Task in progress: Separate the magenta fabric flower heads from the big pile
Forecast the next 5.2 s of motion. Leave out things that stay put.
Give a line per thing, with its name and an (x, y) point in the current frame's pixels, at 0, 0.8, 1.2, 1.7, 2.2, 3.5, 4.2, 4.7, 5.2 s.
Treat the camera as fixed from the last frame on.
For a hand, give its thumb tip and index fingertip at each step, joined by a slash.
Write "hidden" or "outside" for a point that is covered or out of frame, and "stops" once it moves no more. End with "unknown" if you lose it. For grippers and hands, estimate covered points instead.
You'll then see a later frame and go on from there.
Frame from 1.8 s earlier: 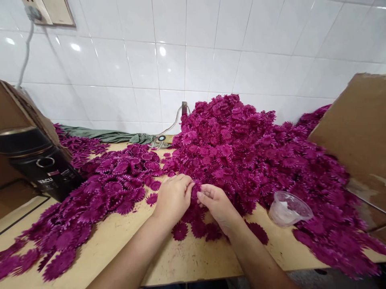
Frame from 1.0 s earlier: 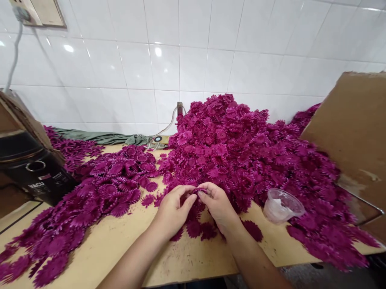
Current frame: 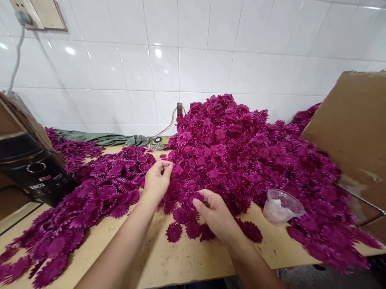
small stack of magenta fabric flower heads: hidden (183, 191) (187, 195) (174, 197) (179, 197) (180, 201) (182, 197) (177, 194) (169, 196)
magenta fabric flower head: hidden hidden hidden (220, 157) (186, 178) hidden hidden hidden hidden
left hand: (175, 168)/(176, 168) (186, 188)/(187, 195) (189, 191)/(184, 203) (183, 192)/(174, 206) (187, 197)/(174, 207) (186, 199)/(183, 207) (189, 197)/(186, 205) (177, 184)/(177, 200) (180, 197)/(174, 206)
right hand: (193, 196)/(195, 201) (195, 192)/(196, 185) (194, 189)/(194, 195) (215, 160)/(215, 162) (190, 170)/(192, 178) (202, 166)/(205, 158) (194, 181)/(191, 185) (177, 191)/(174, 190) (201, 167)/(198, 161)

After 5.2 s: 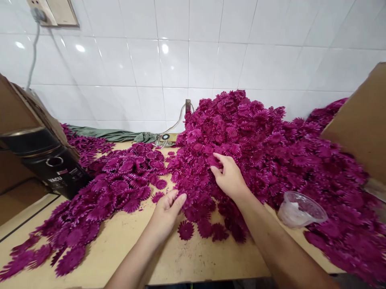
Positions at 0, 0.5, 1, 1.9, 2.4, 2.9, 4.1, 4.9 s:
small stack of magenta fabric flower heads: (182, 195) (188, 194) (187, 194) (185, 192) (182, 195) (188, 192) (164, 186) (170, 189)
magenta fabric flower head: (213, 161) (195, 185) hidden hidden hidden hidden hidden hidden
magenta fabric flower head: hidden hidden hidden hidden (214, 167) (193, 183) hidden hidden
left hand: (193, 197)/(186, 205) (194, 193)/(189, 204) (196, 191)/(188, 202) (188, 185)/(188, 200) (193, 195)/(184, 208) (196, 194)/(185, 208) (173, 188)/(170, 189) (179, 190)/(175, 195)
right hand: (212, 166)/(209, 160) (197, 183)/(197, 183) (193, 188)/(191, 184) (188, 195)/(185, 194) (213, 170)/(210, 164) (194, 183)/(196, 185) (199, 182)/(199, 182) (202, 169)/(198, 169)

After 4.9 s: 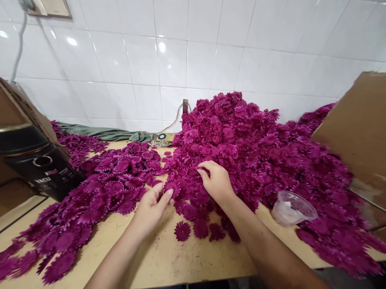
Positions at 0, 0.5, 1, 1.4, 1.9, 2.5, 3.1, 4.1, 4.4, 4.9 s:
small stack of magenta fabric flower heads: (168, 189) (179, 182) (169, 171) (178, 175) (184, 169) (189, 178) (185, 182) (181, 189) (177, 192) (179, 194)
left hand: (177, 190)/(173, 195) (186, 180)/(186, 181) (181, 170)/(176, 173) (186, 178)/(184, 182) (186, 166)/(179, 170) (199, 177)/(190, 186) (190, 181)/(184, 192) (187, 186)/(178, 201) (185, 194)/(181, 200) (184, 187)/(177, 203)
right hand: (200, 170)/(196, 169) (194, 168)/(206, 182) (191, 181)/(195, 181) (196, 167)/(205, 180) (192, 175)/(201, 187) (191, 178)/(190, 172) (192, 173)/(186, 177) (186, 184)/(188, 185) (212, 164)/(212, 162) (175, 197)/(180, 195)

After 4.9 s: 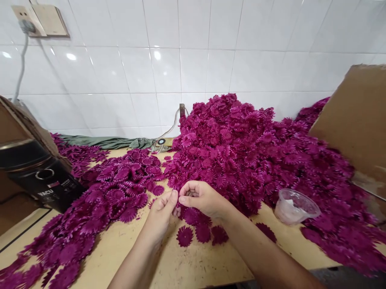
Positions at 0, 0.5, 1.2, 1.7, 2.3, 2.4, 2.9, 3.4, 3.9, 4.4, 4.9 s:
small stack of magenta fabric flower heads: (179, 198) (176, 200) (183, 196) (176, 199) (177, 197) (176, 198) (174, 188) (163, 191) (173, 194) (176, 194) (163, 192)
left hand: (182, 190)/(177, 207) (183, 198)/(178, 207) (188, 197)/(181, 209) (183, 198)/(180, 206) (181, 193)/(176, 209) (179, 192)/(176, 208) (175, 185)/(175, 196) (170, 194)/(167, 194) (180, 195)/(178, 193) (180, 194)/(167, 208) (173, 192)/(166, 193)
right hand: (175, 201)/(179, 198) (207, 169)/(205, 166) (190, 187)/(188, 192) (195, 181)/(191, 180) (178, 206)/(180, 202) (178, 204)/(179, 204) (183, 182)/(182, 184) (201, 176)/(193, 171) (183, 192)/(183, 194) (181, 194)/(182, 191) (213, 172)/(211, 167)

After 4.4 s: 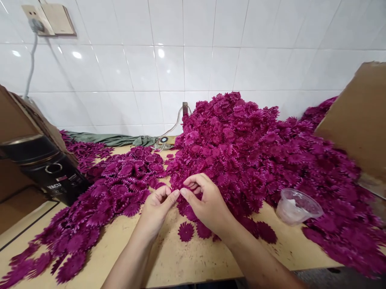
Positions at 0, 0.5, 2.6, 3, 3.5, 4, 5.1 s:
small stack of magenta fabric flower heads: (179, 191) (166, 188) hidden hidden hidden hidden hidden
small stack of magenta fabric flower heads: hidden hidden hidden hidden hidden (203, 188) (188, 175)
left hand: (182, 191)/(170, 204) (175, 189)/(169, 189) (196, 246)/(199, 240) (198, 243)/(199, 238) (199, 225)/(200, 223) (205, 191)/(206, 189) (193, 176)/(191, 184)
right hand: (183, 190)/(184, 188) (215, 171)/(213, 166) (309, 216)/(294, 209) (306, 211)/(299, 211) (293, 177)/(289, 174) (204, 172)/(205, 183) (194, 167)/(191, 170)

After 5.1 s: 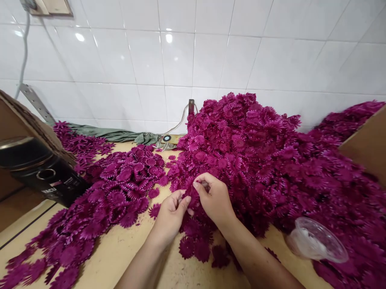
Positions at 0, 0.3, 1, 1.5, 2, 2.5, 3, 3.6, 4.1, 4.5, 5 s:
small stack of magenta fabric flower heads: (190, 193) (179, 201) (186, 196) (177, 199) (171, 201) (175, 210) (174, 205) (174, 202) (175, 213) (176, 203) (174, 210)
left hand: (196, 196)/(193, 203) (187, 198)/(183, 207) (193, 199)/(188, 205) (178, 190)/(177, 207) (182, 199)/(176, 212) (182, 207)/(181, 213) (177, 193)/(177, 209) (177, 195)/(175, 210) (182, 208)/(175, 221) (180, 196)/(177, 211) (179, 207)/(179, 210)
right hand: (197, 183)/(194, 186) (219, 162)/(215, 158) (198, 183)/(196, 186) (180, 202)/(178, 199) (192, 185)/(191, 183) (209, 168)/(205, 164) (178, 205)/(174, 204) (180, 195)/(178, 190) (211, 170)/(207, 167) (175, 207)/(176, 209) (206, 171)/(203, 165)

